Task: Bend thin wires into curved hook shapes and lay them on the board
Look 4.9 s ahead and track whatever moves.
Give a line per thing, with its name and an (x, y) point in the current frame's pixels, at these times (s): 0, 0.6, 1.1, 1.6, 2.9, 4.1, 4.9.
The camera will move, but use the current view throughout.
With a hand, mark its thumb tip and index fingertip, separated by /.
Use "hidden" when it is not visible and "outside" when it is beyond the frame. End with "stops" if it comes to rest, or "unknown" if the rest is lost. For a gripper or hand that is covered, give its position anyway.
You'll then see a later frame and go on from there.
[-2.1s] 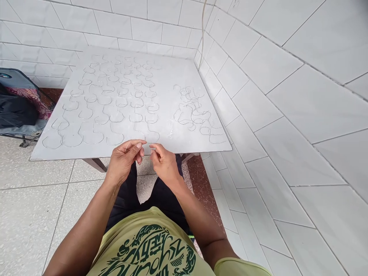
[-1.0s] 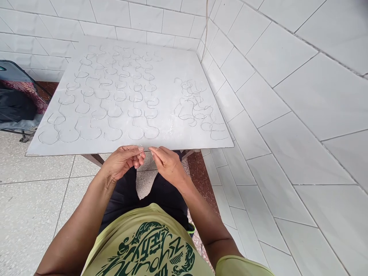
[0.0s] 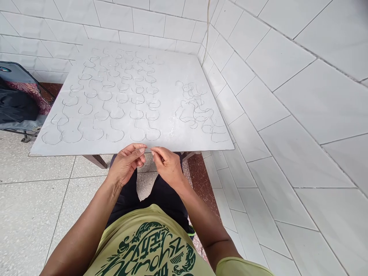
thin curved metal wire: (149, 153) (150, 156) (148, 157) (146, 155) (150, 158) (148, 163) (146, 165)
left hand: (145, 150)/(147, 148) (149, 154)/(151, 154) (140, 151)/(142, 157) (137, 148)/(137, 159) (147, 152)/(151, 154) (136, 150)/(152, 160) (144, 150)/(145, 157)
right hand: (154, 153)/(148, 151) (155, 156)/(149, 154) (156, 155)/(149, 154) (155, 153)/(148, 152) (156, 154)/(153, 157) (160, 152)/(154, 154) (158, 162)/(146, 165)

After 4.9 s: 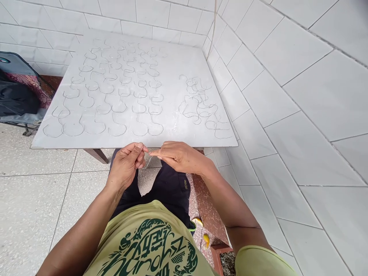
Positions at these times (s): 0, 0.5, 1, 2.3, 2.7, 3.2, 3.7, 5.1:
left hand: (146, 144)/(148, 151) (147, 145)/(148, 155) (145, 147)/(147, 155) (145, 142)/(148, 148) (152, 154)/(153, 156) (155, 153)/(155, 157) (155, 152)/(155, 156) (147, 151)/(150, 156)
right hand: (161, 156)/(149, 159) (160, 160)/(151, 167) (161, 159)/(154, 166) (161, 147)/(157, 150) (161, 148)/(156, 151) (159, 147)/(159, 151) (158, 147)/(159, 152) (158, 150)/(148, 146)

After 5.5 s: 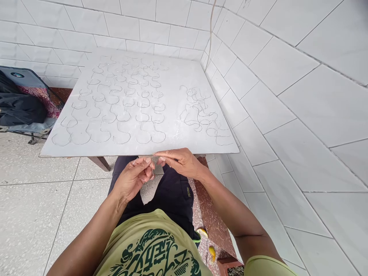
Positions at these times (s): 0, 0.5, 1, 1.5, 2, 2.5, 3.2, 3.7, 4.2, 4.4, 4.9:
thin curved metal wire: (154, 165) (158, 174) (156, 168) (155, 164) (155, 165) (149, 163) (152, 168) (150, 172) stops
left hand: (151, 159)/(153, 169) (159, 168)/(158, 179) (154, 167)/(155, 175) (154, 167)/(156, 174) (157, 166)/(158, 174) (152, 163)/(154, 169) (150, 159)/(153, 159) (152, 164)/(151, 162) (144, 158)/(147, 161) (145, 159)/(147, 161) (137, 154)/(146, 154)
right hand: (164, 160)/(152, 156) (169, 168)/(160, 169) (168, 159)/(162, 160) (165, 155)/(163, 159) (162, 154)/(170, 163) (164, 156)/(159, 147) (154, 168)/(154, 173) (155, 166)/(156, 176) (156, 165)/(160, 175) (158, 163)/(160, 173) (160, 162)/(161, 170)

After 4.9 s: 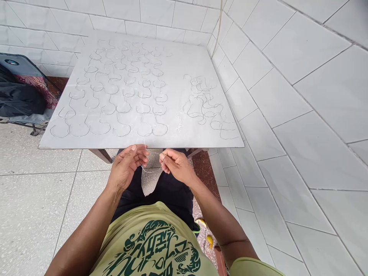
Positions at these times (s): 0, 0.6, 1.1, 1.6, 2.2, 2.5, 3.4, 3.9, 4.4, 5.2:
thin curved metal wire: (152, 166) (153, 165) (155, 162) (157, 157) (157, 156) (159, 153) (161, 154) (162, 156) (164, 154) (170, 108)
left hand: (137, 148)/(147, 148) (148, 148)/(150, 151) (151, 149)/(153, 151) (152, 149)/(154, 153) (154, 149)/(157, 151) (148, 141)/(155, 145) (157, 154)/(159, 154) (157, 153)/(159, 153) (158, 151)/(159, 150) (124, 162)/(125, 162)
right hand: (161, 156)/(162, 164) (161, 155)/(163, 162) (161, 155)/(162, 160) (162, 156)/(155, 151) (162, 157)/(154, 151) (165, 152)/(162, 149) (168, 147)/(164, 148) (169, 148)/(165, 148) (171, 146)/(168, 147) (179, 106)/(176, 111)

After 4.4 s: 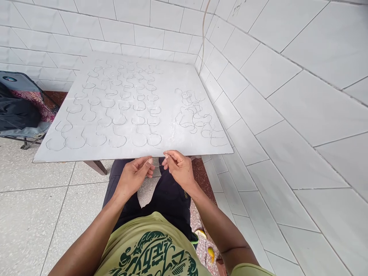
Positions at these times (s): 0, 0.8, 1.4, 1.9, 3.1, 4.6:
thin curved metal wire: (159, 163) (164, 120) (161, 133) (152, 143) (154, 167) (156, 167)
left hand: (153, 161)/(155, 160) (120, 172)/(121, 172) (128, 158)/(126, 148) (141, 139)/(143, 140) (150, 151)/(152, 156) (149, 145)/(148, 140)
right hand: (166, 155)/(163, 156) (172, 118)/(170, 122) (171, 133)/(166, 131) (161, 154)/(155, 149) (155, 152)/(148, 151) (163, 159)/(163, 167)

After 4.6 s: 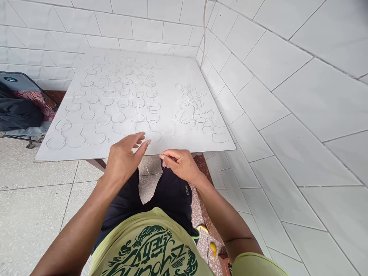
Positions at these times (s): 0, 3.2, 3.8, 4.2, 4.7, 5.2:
left hand: (146, 143)/(146, 138) (120, 174)/(127, 171) (129, 168)/(129, 169) stops
right hand: (162, 157)/(162, 165) (178, 75)/(179, 77) (190, 99)/(191, 99) (185, 100)/(186, 96) (206, 90)/(206, 91) (219, 86)/(219, 86)

